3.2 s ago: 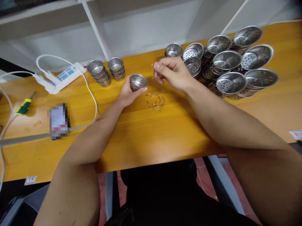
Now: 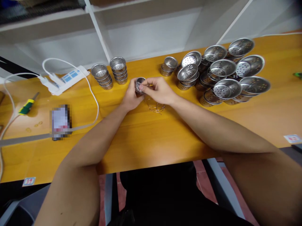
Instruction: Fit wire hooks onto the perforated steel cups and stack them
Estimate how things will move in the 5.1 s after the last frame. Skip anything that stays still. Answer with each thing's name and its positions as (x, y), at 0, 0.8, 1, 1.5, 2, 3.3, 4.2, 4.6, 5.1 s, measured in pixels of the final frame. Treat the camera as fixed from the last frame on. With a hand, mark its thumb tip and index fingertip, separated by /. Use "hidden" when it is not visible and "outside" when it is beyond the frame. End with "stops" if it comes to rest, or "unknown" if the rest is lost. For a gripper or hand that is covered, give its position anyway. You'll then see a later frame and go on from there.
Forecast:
perforated steel cup: (140, 87) (141, 85) (136, 84) (141, 86) (138, 72) (136, 77) stops
perforated steel cup: (170, 64) (170, 64) (170, 64) (170, 64) (170, 64) (140, 87) (145, 89) (139, 85) (143, 87)
left hand: (148, 95)/(141, 80) (148, 92)/(139, 79) (146, 88)/(135, 81) (148, 94)/(139, 80) (145, 95)/(143, 94) (149, 96)/(141, 78) (152, 98)/(147, 81) (146, 91)/(138, 78) (150, 95)/(142, 77)
right hand: (134, 87)/(140, 90) (146, 72)/(153, 85) (149, 73)/(155, 84) (138, 93)/(142, 79) (129, 77)/(136, 75) (147, 96)/(145, 96) (137, 86)/(153, 93) (146, 88)/(159, 90) (139, 98)/(141, 81)

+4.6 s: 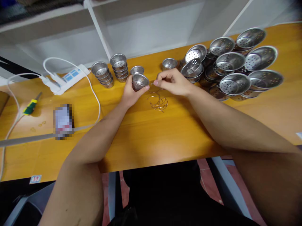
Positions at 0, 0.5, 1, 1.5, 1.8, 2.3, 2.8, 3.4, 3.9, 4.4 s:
perforated steel cup: (140, 82) (144, 84) (141, 61) (137, 70) stops
perforated steel cup: (169, 65) (169, 65) (169, 65) (169, 65) (168, 66) (153, 75) (144, 87) (146, 86) (139, 82) (146, 85)
left hand: (148, 89)/(139, 76) (151, 92)/(143, 74) (145, 91)/(143, 85) (144, 90)/(144, 85) (145, 91)/(144, 86) (149, 91)/(143, 77) (153, 95)/(147, 82) (154, 94)/(148, 79) (148, 87)/(136, 73) (152, 93)/(145, 77)
right hand: (148, 85)/(161, 87) (141, 96)/(142, 78) (132, 69)/(140, 58) (130, 78)/(135, 67) (153, 68)/(167, 59) (152, 83)/(159, 80) (143, 98)/(144, 95) (138, 87)/(155, 88) (148, 87)/(160, 89) (140, 95)/(143, 78)

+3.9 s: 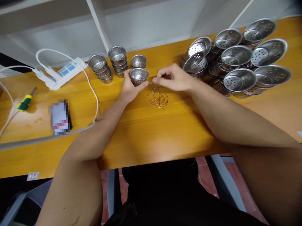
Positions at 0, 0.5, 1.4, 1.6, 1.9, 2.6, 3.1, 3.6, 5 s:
perforated steel cup: (139, 77) (146, 80) (138, 59) stops
perforated steel cup: (194, 63) (194, 63) (193, 63) (193, 63) (193, 63) (143, 81) (143, 81) (145, 83) (146, 79)
left hand: (148, 83)/(136, 68) (152, 90)/(146, 72) (147, 88)/(146, 80) (147, 88)/(146, 80) (147, 88)/(147, 80) (154, 91)/(148, 72) (152, 90)/(147, 72) (155, 92)/(149, 73) (150, 89)/(144, 72)
right hand: (148, 83)/(161, 84) (140, 91)/(143, 73) (137, 71)/(137, 53) (145, 52)/(148, 33) (191, 71)/(185, 66) (140, 88)/(148, 87) (142, 92)/(148, 91) (144, 89)/(152, 87) (141, 89)/(142, 71)

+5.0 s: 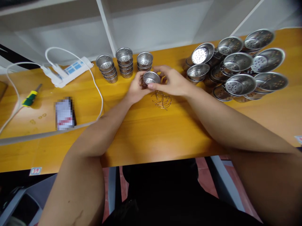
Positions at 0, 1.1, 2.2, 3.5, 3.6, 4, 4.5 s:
perforated steel cup: (151, 80) (144, 55) stops
perforated steel cup: (203, 53) (203, 53) (199, 49) (153, 83) (154, 84) (155, 84) (147, 80)
left hand: (153, 90)/(148, 74) (152, 84)/(148, 73) (150, 88)/(148, 79) (154, 94)/(153, 76) (155, 94)/(153, 76) (156, 95)/(154, 76) (153, 88)/(145, 73)
right hand: (145, 89)/(147, 72) (140, 63)/(145, 56) (195, 57)/(194, 54) (149, 89)/(157, 91) (148, 89)/(159, 91) (147, 87)/(163, 90) (152, 104)/(163, 100)

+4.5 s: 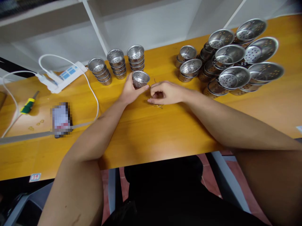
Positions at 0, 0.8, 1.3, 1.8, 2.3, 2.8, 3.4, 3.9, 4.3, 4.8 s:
perforated steel cup: (140, 80) (149, 85) (157, 62) (150, 66) (144, 65) (148, 68) stops
perforated steel cup: (187, 53) (187, 53) (187, 53) (187, 53) (187, 53) (174, 55) (158, 57) (144, 84) (145, 84) (148, 84)
left hand: (148, 88)/(139, 73) (154, 95)/(149, 78) (147, 90)/(146, 80) (146, 90)/(144, 80) (144, 88)/(141, 77) (143, 88)/(141, 78) (146, 88)/(139, 69) (150, 93)/(147, 76) (150, 94)/(148, 76) (154, 93)/(149, 75)
right hand: (146, 104)/(158, 99) (143, 95)/(148, 79) (154, 72)/(156, 65) (146, 73)/(150, 65) (139, 72)/(146, 65) unknown

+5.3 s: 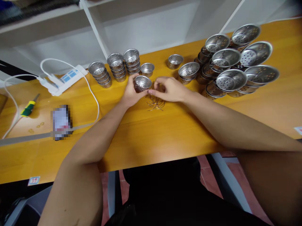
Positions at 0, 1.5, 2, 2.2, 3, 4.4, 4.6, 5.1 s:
perforated steel cup: (142, 84) (148, 65) stops
perforated steel cup: (175, 62) (175, 62) (175, 62) (169, 66) (143, 86) (140, 87) (140, 87) (144, 89)
left hand: (149, 93)/(140, 74) (148, 94)/(147, 85) (148, 94)/(147, 85) (148, 94)/(146, 85) (153, 95)/(144, 79) (149, 93)/(142, 84) (152, 92)/(142, 83) (152, 97)/(144, 85)
right hand: (146, 94)/(154, 91) (145, 72)/(146, 61) (171, 55)/(175, 52) unknown

